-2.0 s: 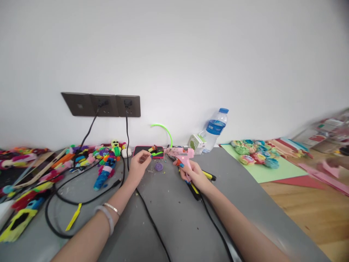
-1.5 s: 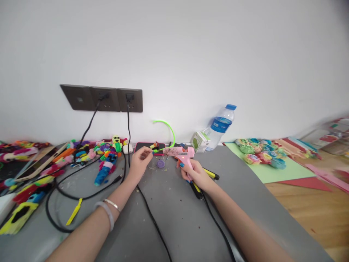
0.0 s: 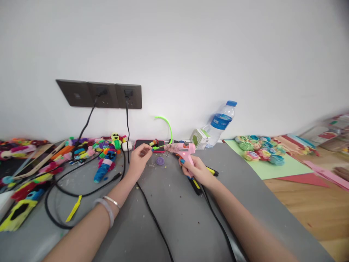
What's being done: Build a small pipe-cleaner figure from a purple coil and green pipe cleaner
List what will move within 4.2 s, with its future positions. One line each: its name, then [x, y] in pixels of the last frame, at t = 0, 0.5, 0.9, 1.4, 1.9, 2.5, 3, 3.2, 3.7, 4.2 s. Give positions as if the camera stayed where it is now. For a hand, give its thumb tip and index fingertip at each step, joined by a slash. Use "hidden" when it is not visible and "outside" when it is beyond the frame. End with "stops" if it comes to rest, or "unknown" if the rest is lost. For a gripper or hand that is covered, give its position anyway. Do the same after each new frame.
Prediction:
green pipe cleaner: [172, 132] [171, 132] [171, 132] [173, 133] [173, 133] [173, 133] [177, 129] [180, 128] [177, 130] [178, 130]
pink hot glue gun: [185, 151] [187, 151] [187, 151] [202, 146] [236, 165] [232, 166] stops
right hand: [180, 160]/[183, 167] [182, 160]/[184, 167] [182, 159]/[188, 168] [198, 153]/[192, 156] [229, 166]/[239, 180] [213, 154]/[213, 162] [171, 139]/[171, 140] [174, 137]/[173, 139] [169, 140]/[172, 143] [169, 140]/[171, 143]

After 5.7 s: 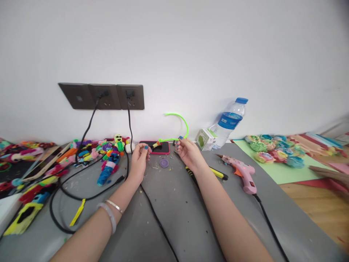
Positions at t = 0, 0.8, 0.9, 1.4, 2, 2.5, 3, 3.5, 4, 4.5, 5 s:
left hand: [149, 147]/[148, 148] [156, 150]/[155, 146] [156, 149]/[155, 146] [146, 146]/[146, 149] [152, 148]/[152, 147] [147, 146]/[146, 151] [149, 146]/[151, 151] [147, 147]/[146, 141] [154, 150]/[153, 147] [156, 151]/[155, 151] [165, 160]/[164, 160]

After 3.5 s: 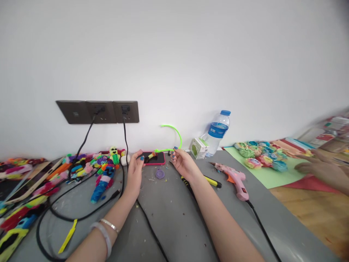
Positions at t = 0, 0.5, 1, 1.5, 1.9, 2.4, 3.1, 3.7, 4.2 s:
left hand: [143, 158]/[142, 152] [150, 161]/[149, 159] [153, 163]/[152, 162] [161, 171]/[160, 172] [163, 175]/[162, 177] [157, 165]/[157, 164] [152, 160]/[153, 160] [153, 163]/[152, 162] [160, 167]/[158, 169]
right hand: [173, 148]/[176, 150] [168, 153]/[171, 155] [169, 152]/[171, 155] [170, 150]/[172, 154] [168, 152]/[171, 156] [172, 148]/[176, 152] [176, 145]/[179, 151] [170, 150]/[171, 153] [170, 150]/[172, 153]

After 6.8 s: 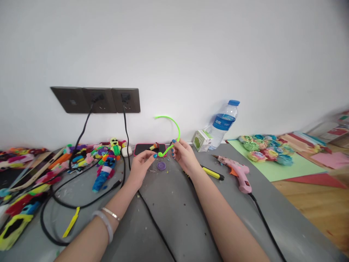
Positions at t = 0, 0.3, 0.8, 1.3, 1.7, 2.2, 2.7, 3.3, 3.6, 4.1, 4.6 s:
green pipe cleaner: [179, 132] [179, 132] [178, 132] [175, 132] [173, 133] [172, 133] [174, 133] [178, 135] [176, 135] stops
left hand: [156, 155]/[156, 155] [156, 156]/[156, 156] [156, 156]/[156, 157] [162, 162]/[161, 164] [164, 164]/[162, 166] [164, 165]/[163, 167] [162, 162]/[162, 163] [158, 156]/[158, 157] [160, 158]/[159, 160] [161, 160]/[159, 162] [161, 160]/[160, 162]
right hand: [172, 141]/[174, 145] [171, 141]/[174, 146] [170, 142]/[172, 145] [167, 144]/[168, 148] [163, 147]/[167, 150] [161, 150]/[166, 152] [164, 146]/[166, 149] [170, 142]/[172, 146] [168, 143]/[168, 146] [166, 145]/[165, 146] [165, 146]/[165, 147]

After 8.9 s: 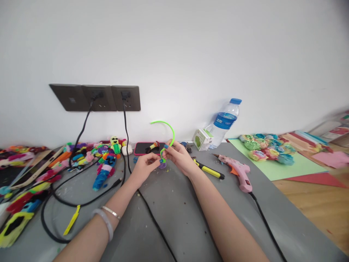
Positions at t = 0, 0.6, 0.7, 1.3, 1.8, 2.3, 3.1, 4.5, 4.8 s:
green pipe cleaner: [174, 135] [176, 135] [177, 135] [177, 135] [176, 135] [175, 135] [175, 135] [180, 135] [181, 134]
left hand: [163, 160]/[161, 163] [162, 160]/[161, 161] [161, 159]/[160, 159] [159, 156]/[160, 156] [157, 157]/[160, 156] [157, 159]/[156, 157] [158, 160]/[157, 159] [150, 150]/[152, 152] [150, 150]/[149, 154]
right hand: [165, 146]/[167, 148] [166, 145]/[170, 147] [167, 144]/[171, 147] [168, 145]/[172, 147] [165, 145]/[167, 148] [159, 153]/[162, 152] [160, 152]/[164, 151] [165, 145]/[168, 147] [167, 143]/[170, 145]

